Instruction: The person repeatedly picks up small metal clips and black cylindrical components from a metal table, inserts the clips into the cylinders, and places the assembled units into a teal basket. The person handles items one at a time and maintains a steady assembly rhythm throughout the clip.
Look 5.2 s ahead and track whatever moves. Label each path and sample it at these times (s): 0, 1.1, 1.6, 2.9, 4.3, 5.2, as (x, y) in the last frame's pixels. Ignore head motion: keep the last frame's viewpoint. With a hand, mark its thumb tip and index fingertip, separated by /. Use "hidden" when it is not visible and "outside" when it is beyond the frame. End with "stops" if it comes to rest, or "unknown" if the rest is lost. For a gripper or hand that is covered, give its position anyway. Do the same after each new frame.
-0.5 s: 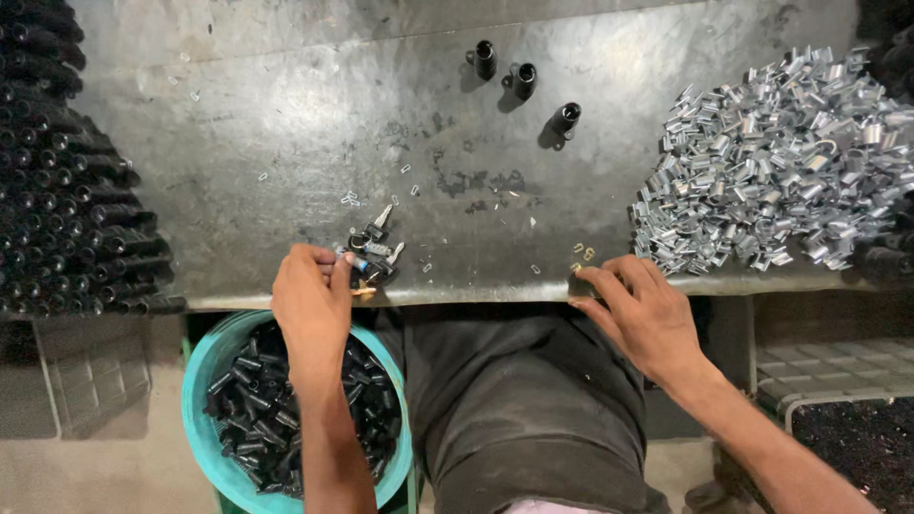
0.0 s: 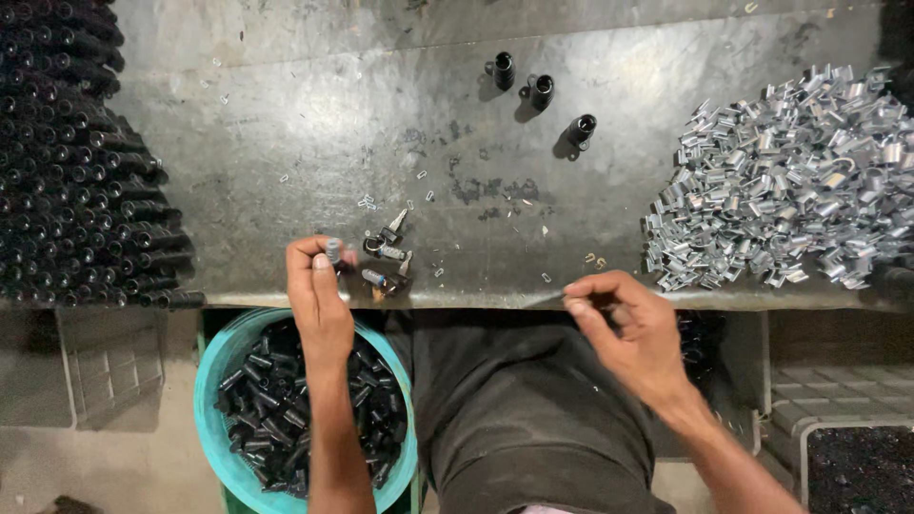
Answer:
black cylindrical lock housing: (580, 131) (580, 131) (580, 131) (665, 378) hidden hidden
black cylindrical lock housing: (541, 91) (541, 91) (541, 91) (541, 91) (541, 91) (555, 249)
metal lock core with keys: (336, 256) (528, 298) (610, 295) (690, 372) hidden hidden
metal lock core with keys: (386, 241) (386, 241) (386, 241) (386, 241) (543, 292) (594, 250)
tiny brass clip: (566, 293) (543, 293) hidden hidden hidden hidden
tiny brass clip: (590, 258) (590, 258) (590, 258) (590, 258) (557, 293) hidden
left hand: (333, 251)/(338, 242) (509, 294)/(528, 292) (572, 264)/(560, 239) (646, 428)/(656, 336) (535, 302)/(539, 287) (563, 265)/(579, 227)
right hand: (574, 308)/(575, 295) (544, 300)/(560, 291) (626, 296)/(603, 274) (703, 378)/(695, 355) (564, 299)/(576, 284) (602, 267)/(599, 244)

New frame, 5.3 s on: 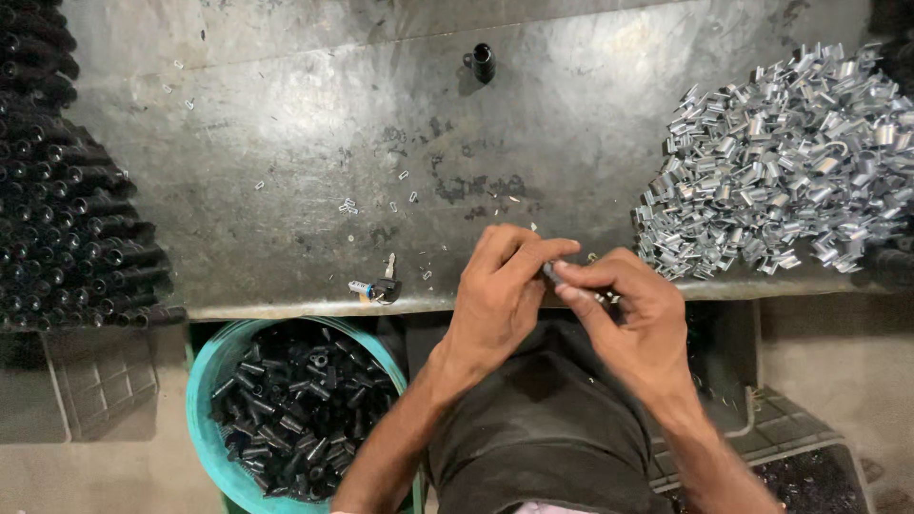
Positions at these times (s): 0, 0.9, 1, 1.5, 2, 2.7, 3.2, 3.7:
black cylindrical lock housing: (483, 63) (483, 63) (483, 63) (483, 63) (483, 63) (509, 124) (560, 270) (535, 313)
metal lock core with keys: (373, 288) (373, 288) (369, 287) (498, 292) (525, 294) (600, 243) (589, 275) (551, 313)
left hand: (541, 272)/(568, 238) (360, 305)/(355, 273) (348, 301)/(345, 275) (488, 299)/(500, 282) (516, 309)/(518, 286) (525, 137)/(517, 96) (557, 275)/(575, 246) (536, 347)/(551, 280)
right hand: (569, 285)/(571, 262) (623, 357)/(618, 320) (589, 329)/(584, 301) (572, 286)/(560, 278) (547, 301)/(553, 292) (607, 240)/(587, 226) (570, 275)/(597, 259) (553, 295)/(545, 288)

